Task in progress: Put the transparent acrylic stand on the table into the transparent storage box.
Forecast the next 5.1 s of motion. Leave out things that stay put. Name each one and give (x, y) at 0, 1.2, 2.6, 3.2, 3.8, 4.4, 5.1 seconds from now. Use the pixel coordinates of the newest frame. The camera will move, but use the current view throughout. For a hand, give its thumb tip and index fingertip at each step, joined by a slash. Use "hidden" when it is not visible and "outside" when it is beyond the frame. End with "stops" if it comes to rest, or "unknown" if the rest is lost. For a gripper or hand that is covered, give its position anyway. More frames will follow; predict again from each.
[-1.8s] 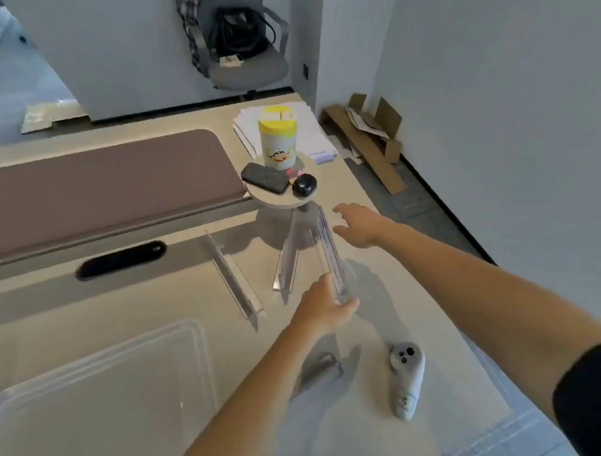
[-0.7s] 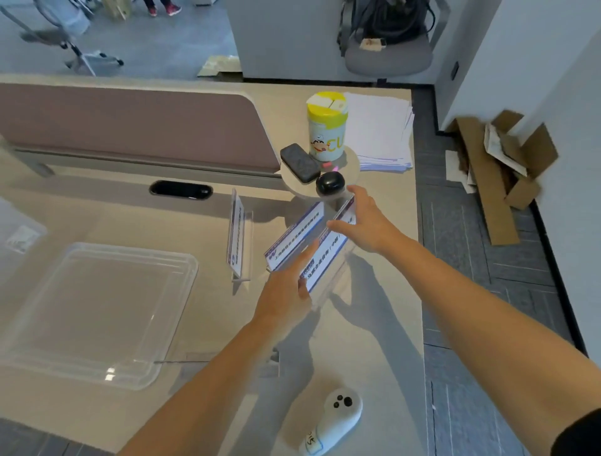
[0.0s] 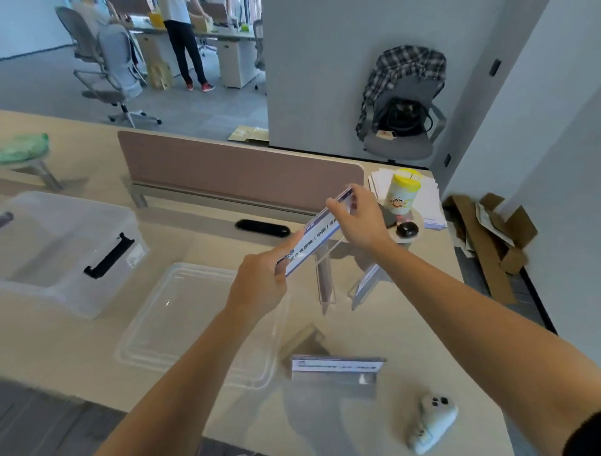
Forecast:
acrylic stand with blue-white card: (316, 234) (78, 193) outside (28, 244) (9, 249) outside outside
left hand: (280, 260)/(295, 228) (70, 240)/(71, 221) outside outside outside outside outside
right hand: (330, 200)/(345, 186) (75, 173)/(90, 158) outside/(26, 175) (17, 228)/(57, 215) outside/(26, 233) outside/(8, 229) outside/(12, 229)

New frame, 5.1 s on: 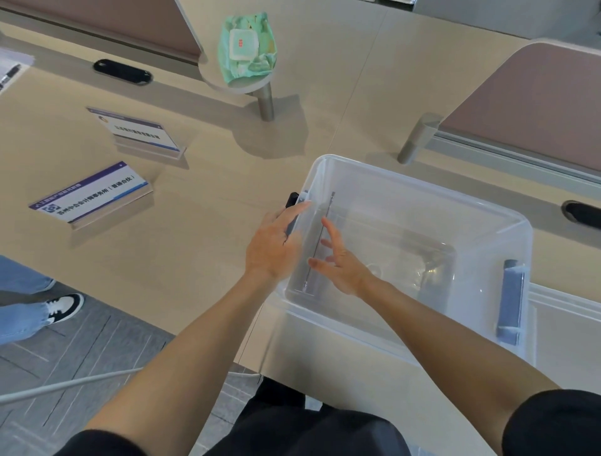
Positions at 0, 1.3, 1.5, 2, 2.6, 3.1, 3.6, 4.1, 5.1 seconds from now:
left hand: (294, 232)/(309, 202) (305, 222)/(313, 204) (358, 229)/(366, 217) outside outside outside outside outside outside
right hand: (306, 259)/(321, 217) (390, 254)/(387, 247) (461, 287)/(458, 281) outside outside outside outside outside outside

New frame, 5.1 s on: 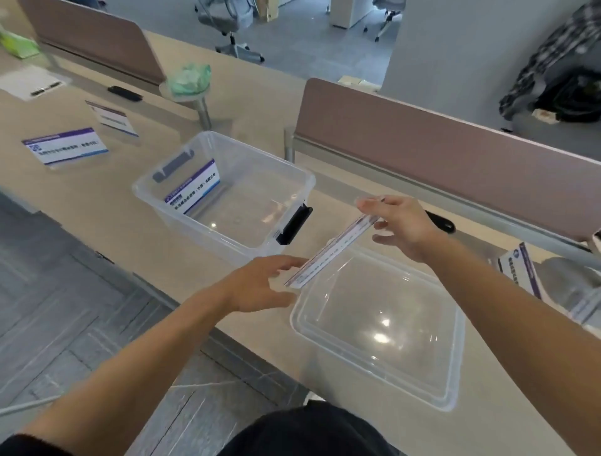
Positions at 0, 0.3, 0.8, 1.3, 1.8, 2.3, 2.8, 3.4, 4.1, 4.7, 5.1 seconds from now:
acrylic stand with blue-white card: (333, 250) (319, 219) (256, 190) (226, 166) (232, 178) (222, 200) (210, 198) (209, 196) (207, 195) (204, 190) (204, 190)
left hand: (302, 295)/(311, 260) (303, 259)/(308, 210) (244, 234)/(245, 178) (197, 204)/(200, 158) (196, 197)/(217, 155) (188, 163)/(192, 144) (182, 153)/(190, 144) (183, 156)/(190, 144) (184, 160)/(190, 144) (183, 164)/(190, 153) (242, 189)/(251, 190)
right hand: (354, 205)/(356, 211) (339, 164)/(335, 177) (239, 127)/(241, 146) (203, 121)/(236, 113) (220, 152)/(240, 136) (205, 172)/(232, 165) (195, 170)/(225, 166) (190, 188)/(219, 175) (189, 190)/(217, 178) (212, 168)/(226, 168) (273, 204)/(285, 206)

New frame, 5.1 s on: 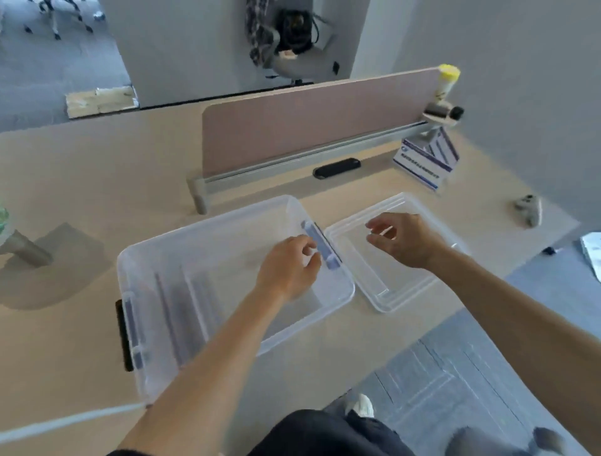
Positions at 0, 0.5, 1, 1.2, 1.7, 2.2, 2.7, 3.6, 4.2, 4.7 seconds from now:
acrylic stand with blue-white card: (444, 148) (444, 148) (444, 148) (444, 148) (444, 148) (451, 164) (451, 167) (482, 159) (499, 201) (394, 243)
left hand: (316, 253)/(314, 247) (477, 226)/(472, 224) (507, 188)/(502, 185) (501, 173)/(494, 171) (499, 160)/(487, 156) (481, 157)/(460, 152) (475, 163)/(463, 160) (544, 169)/(529, 141) (577, 237)/outside (488, 255)/(461, 238)
right hand: (368, 236)/(369, 231) (559, 233)/(554, 227) (575, 189)/(569, 186) (550, 164)/(544, 162) (500, 129)/(493, 132) (464, 131)/(452, 132) (461, 140)/(451, 138) (507, 126)/(488, 123) (548, 156)/(503, 157) (410, 189)/(389, 189)

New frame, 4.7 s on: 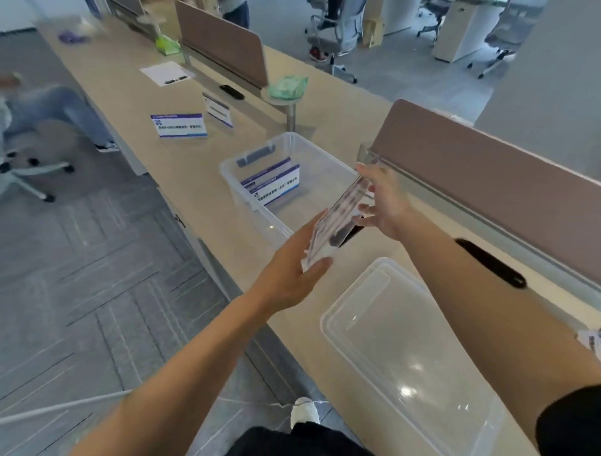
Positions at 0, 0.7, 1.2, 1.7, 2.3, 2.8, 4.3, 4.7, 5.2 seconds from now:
acrylic stand with blue-white card: (336, 221) (278, 154) (301, 164) (296, 202) (294, 210) (290, 201) (284, 195) (282, 194) (280, 188)
left hand: (334, 252)/(328, 210) (250, 154)/(253, 143) (253, 145)/(261, 144) (261, 159)/(263, 141) (259, 155)/(263, 143) (260, 155)/(263, 141) (260, 156)/(263, 141) (259, 158)/(262, 143) (287, 173)/(295, 175)
right hand: (356, 167)/(363, 173) (284, 121)/(307, 123) (294, 131)/(322, 134) (291, 174)/(317, 173) (289, 182)/(313, 187) (280, 189)/(302, 172) (275, 182)/(296, 168) (279, 178)/(293, 169) (320, 183)/(321, 189)

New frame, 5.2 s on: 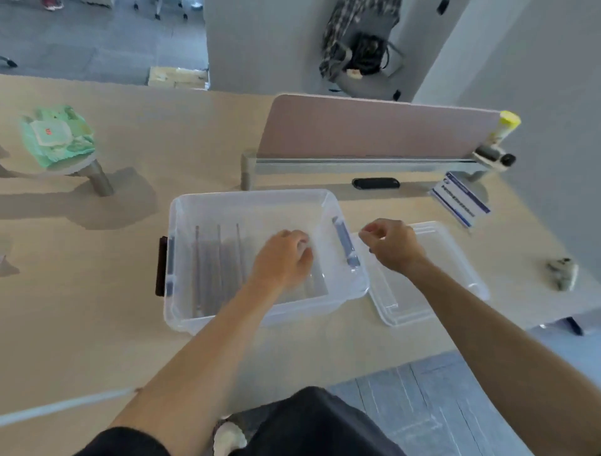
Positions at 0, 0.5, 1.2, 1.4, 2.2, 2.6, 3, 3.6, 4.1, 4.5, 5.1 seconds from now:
acrylic stand with blue-white card: (460, 199) (460, 199) (460, 199) (460, 199) (460, 199) (462, 207) (463, 213) (491, 196) (535, 229) (481, 243) (345, 225)
left hand: (306, 249)/(305, 243) (468, 268)/(468, 269) (529, 252)/(524, 253) (521, 246)/(515, 246) (507, 233)/(489, 233) (495, 220)/(480, 223) (496, 223)/(485, 228) (527, 221)/(515, 219) outside/(578, 273) (559, 300)/(502, 285) (400, 263)/(351, 258)
right hand: (362, 232)/(360, 237) (548, 293)/(541, 294) outside (600, 247)/(594, 246) (490, 188)/(479, 191) (467, 184)/(451, 180) (463, 190)/(447, 186) (509, 173)/(496, 169) (565, 203)/(534, 195) (519, 215)/(492, 203) (359, 187)/(349, 182)

